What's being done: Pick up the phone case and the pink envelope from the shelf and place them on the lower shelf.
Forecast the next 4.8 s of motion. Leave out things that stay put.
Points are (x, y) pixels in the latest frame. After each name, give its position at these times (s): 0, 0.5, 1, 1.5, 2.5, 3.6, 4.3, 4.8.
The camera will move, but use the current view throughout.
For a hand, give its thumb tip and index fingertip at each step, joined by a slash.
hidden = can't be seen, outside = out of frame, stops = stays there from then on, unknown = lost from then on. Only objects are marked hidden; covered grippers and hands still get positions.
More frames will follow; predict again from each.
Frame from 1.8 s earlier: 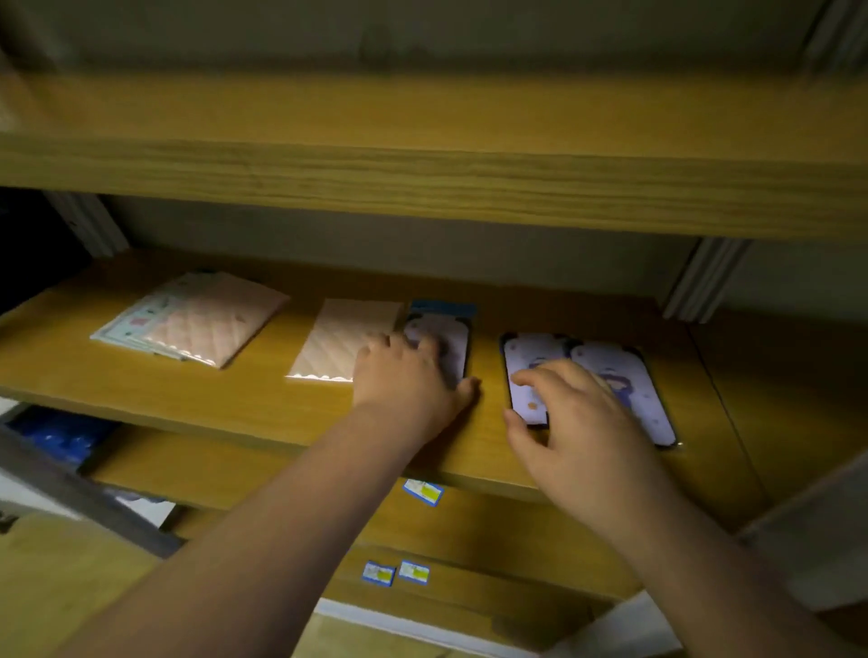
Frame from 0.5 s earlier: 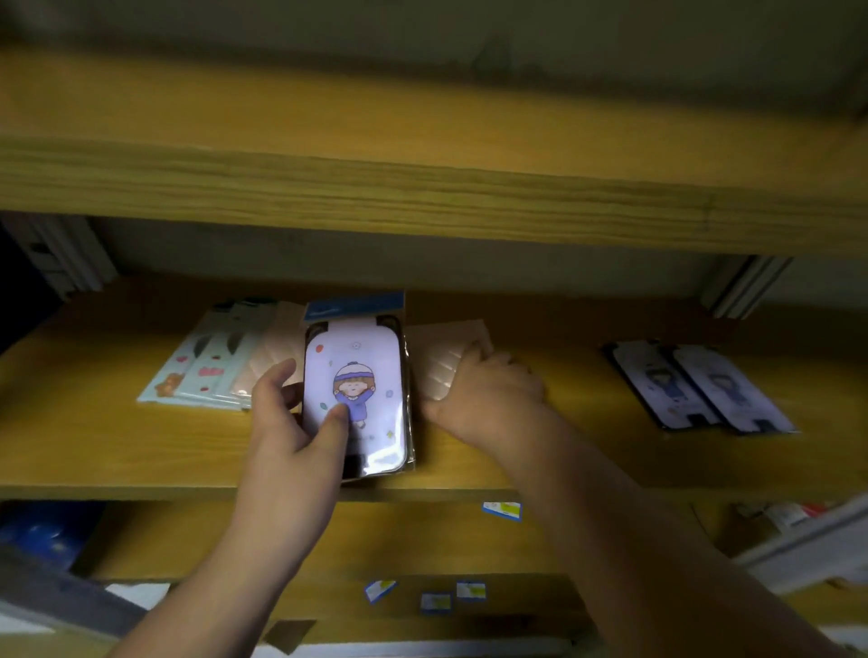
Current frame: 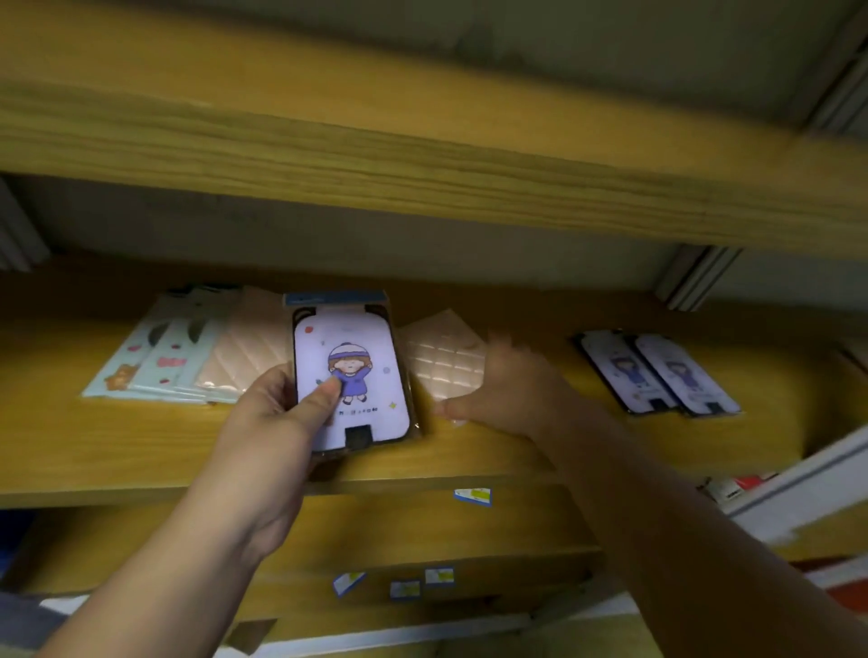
purple cartoon phone case: (349, 376) (377, 400) (507, 430) outside outside outside outside outside
pink quilted envelope: (445, 360) (481, 382) (674, 418) outside outside outside stops
left hand: (336, 381)/(343, 365) (365, 406)/(370, 385) (520, 452)/(523, 421) outside outside outside outside outside
right hand: (436, 414)/(483, 343) (476, 397)/(508, 371) (723, 434)/(720, 430) outside outside outside outside outside

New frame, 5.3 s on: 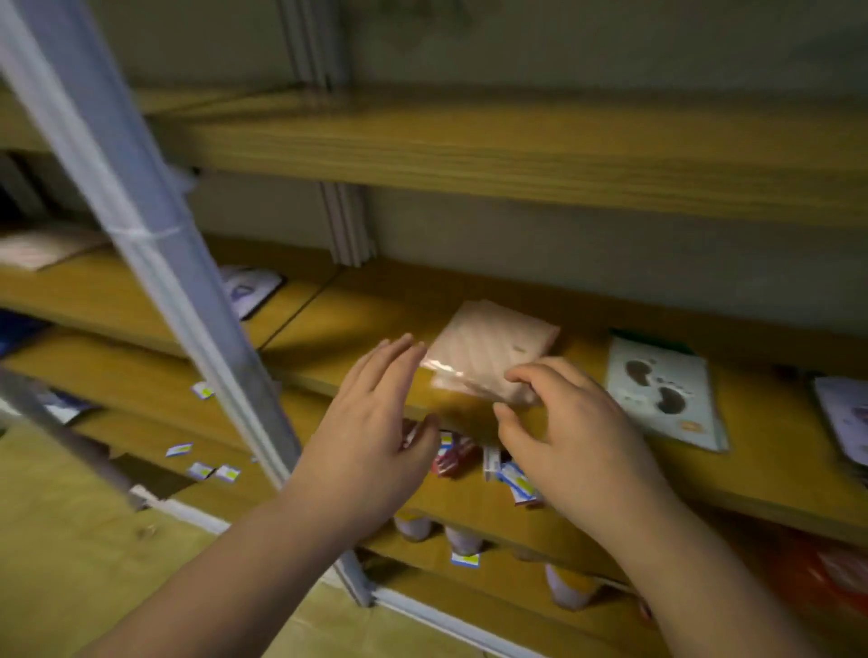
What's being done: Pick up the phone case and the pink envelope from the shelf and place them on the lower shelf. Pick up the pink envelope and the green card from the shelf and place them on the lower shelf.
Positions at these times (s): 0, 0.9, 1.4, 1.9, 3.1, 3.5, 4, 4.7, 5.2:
pink quilted envelope: (47, 244) (47, 244) (47, 244) (48, 242) outside outside outside (11, 336) (154, 471)
green Happy Day footprint card: hidden (7, 240) (7, 240) (7, 240) (32, 241) (17, 237) (58, 244) outside (45, 594)
left hand: (440, 420)/(425, 341) outside outside (31, 246)/(20, 232) outside outside outside outside (111, 472)/(138, 440)
right hand: (497, 403)/(502, 371) (4, 349)/(31, 324) outside/(23, 241) (0, 260)/(28, 238) (11, 243)/(81, 244) (32, 235)/(48, 242) (65, 247)/(111, 242) outside (65, 642)/(105, 602)

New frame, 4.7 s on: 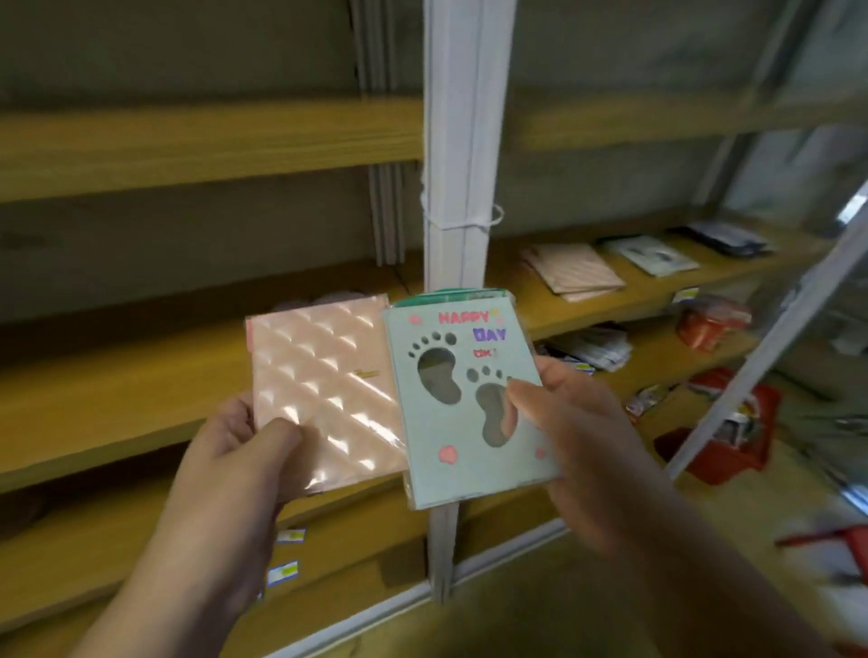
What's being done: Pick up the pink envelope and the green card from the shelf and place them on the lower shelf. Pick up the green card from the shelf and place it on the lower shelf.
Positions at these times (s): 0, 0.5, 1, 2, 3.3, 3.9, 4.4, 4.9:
pink quilted envelope: (330, 393) (596, 387) (635, 289) (646, 246) (571, 260) (575, 261) (575, 261) hidden
green Happy Day footprint card: (469, 397) (756, 381) (747, 271) (672, 251) (680, 247) (680, 247) hidden hidden
left hand: (300, 435)/(309, 397) (579, 403)/(572, 374) (621, 295)/(615, 276) (649, 258)/(631, 254) (562, 257)/(525, 255) (606, 318)/(568, 289) (477, 400)/(414, 374) (58, 532)/outside
right hand: (500, 394)/(488, 384) (792, 378)/(768, 368) (781, 268)/(765, 271) (685, 250)/(686, 255) (648, 269)/(636, 250) (642, 298)/(619, 274) (535, 387)/(498, 358) (176, 454)/(161, 409)

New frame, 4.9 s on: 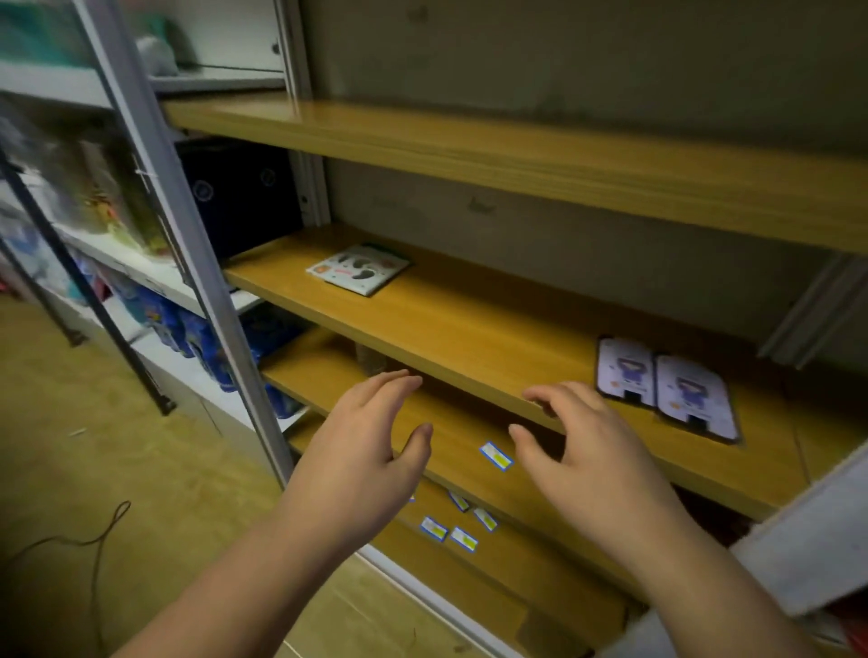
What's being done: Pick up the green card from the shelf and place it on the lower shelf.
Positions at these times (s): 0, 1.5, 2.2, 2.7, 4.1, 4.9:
green footprint card with cat face: (361, 267) (340, 265) (265, 256) (284, 252) (572, 543) outside
green footprint card with orange bear: hidden hidden (327, 236) (335, 255) outside outside
left hand: (433, 423)/(423, 364) (328, 257)/(320, 250) (242, 255)/(245, 253) (264, 249)/(271, 247) (538, 547)/(545, 493) outside
right hand: (512, 425)/(516, 382) (389, 291)/(407, 280) (338, 277)/(378, 253) (337, 294)/(408, 261) outside unknown

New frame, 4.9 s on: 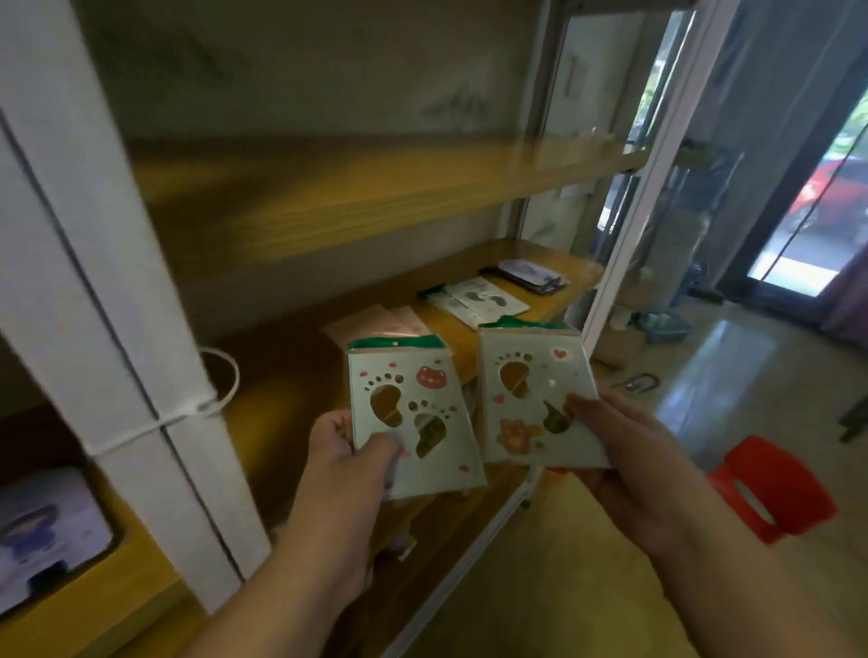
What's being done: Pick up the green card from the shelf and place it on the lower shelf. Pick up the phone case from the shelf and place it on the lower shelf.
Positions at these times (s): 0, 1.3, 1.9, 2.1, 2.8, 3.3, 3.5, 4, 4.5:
green footprint card with cat face: (412, 418) (478, 299) (499, 314) hidden hidden hidden hidden hidden hidden
green footprint card with orange bear: (540, 396) (539, 290) (471, 289) (473, 299) (481, 296) stops
left hand: (398, 431)/(369, 408) (483, 307)/(452, 294) (492, 320)/(487, 293) (498, 305)/(477, 293) (431, 463)/(384, 440) outside outside (22, 552)/outside outside
right hand: (577, 404)/(555, 389) (560, 282)/(552, 274) (491, 282)/(484, 280) (489, 282)/(484, 264) (421, 420)/(385, 388) outside outside outside outside

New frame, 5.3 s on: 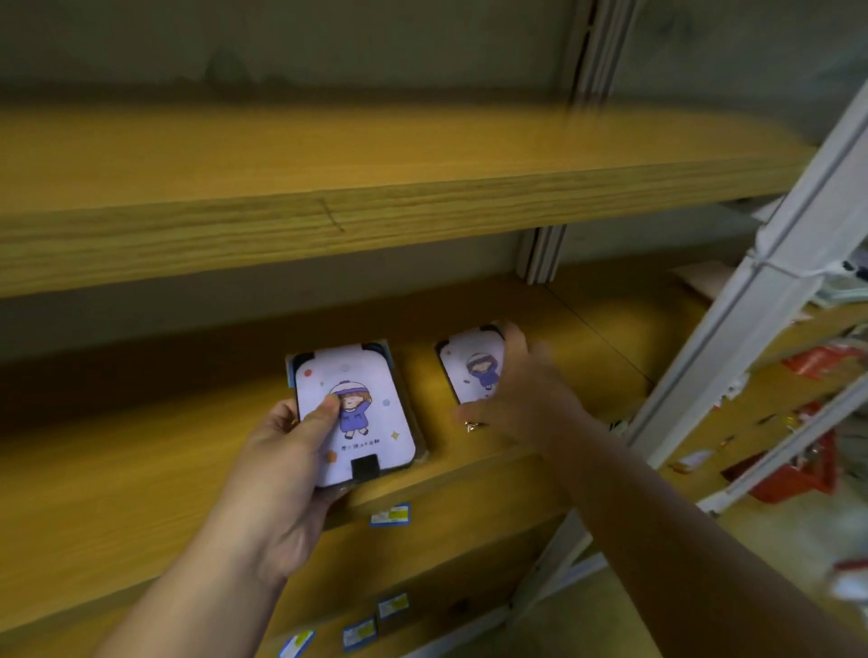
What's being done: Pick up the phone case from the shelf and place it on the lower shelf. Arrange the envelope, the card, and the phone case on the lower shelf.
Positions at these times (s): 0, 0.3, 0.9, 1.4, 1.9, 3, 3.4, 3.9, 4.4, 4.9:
purple cartoon phone case: (353, 414) (389, 402) (583, 456) outside outside outside outside outside hidden hidden
purple cartoon phone case: (477, 370) (484, 403) (701, 453) outside outside outside outside outside (861, 261) (864, 256)
left hand: (344, 398)/(339, 393) (387, 406)/(380, 383) (586, 462)/(590, 446) outside outside outside outside outside/(852, 244) outside/(867, 241) (818, 275)/(781, 267)
right hand: (452, 412)/(503, 323) (494, 408)/(491, 407) (842, 459)/(763, 437) outside outside outside outside outside outside outside/(846, 250)

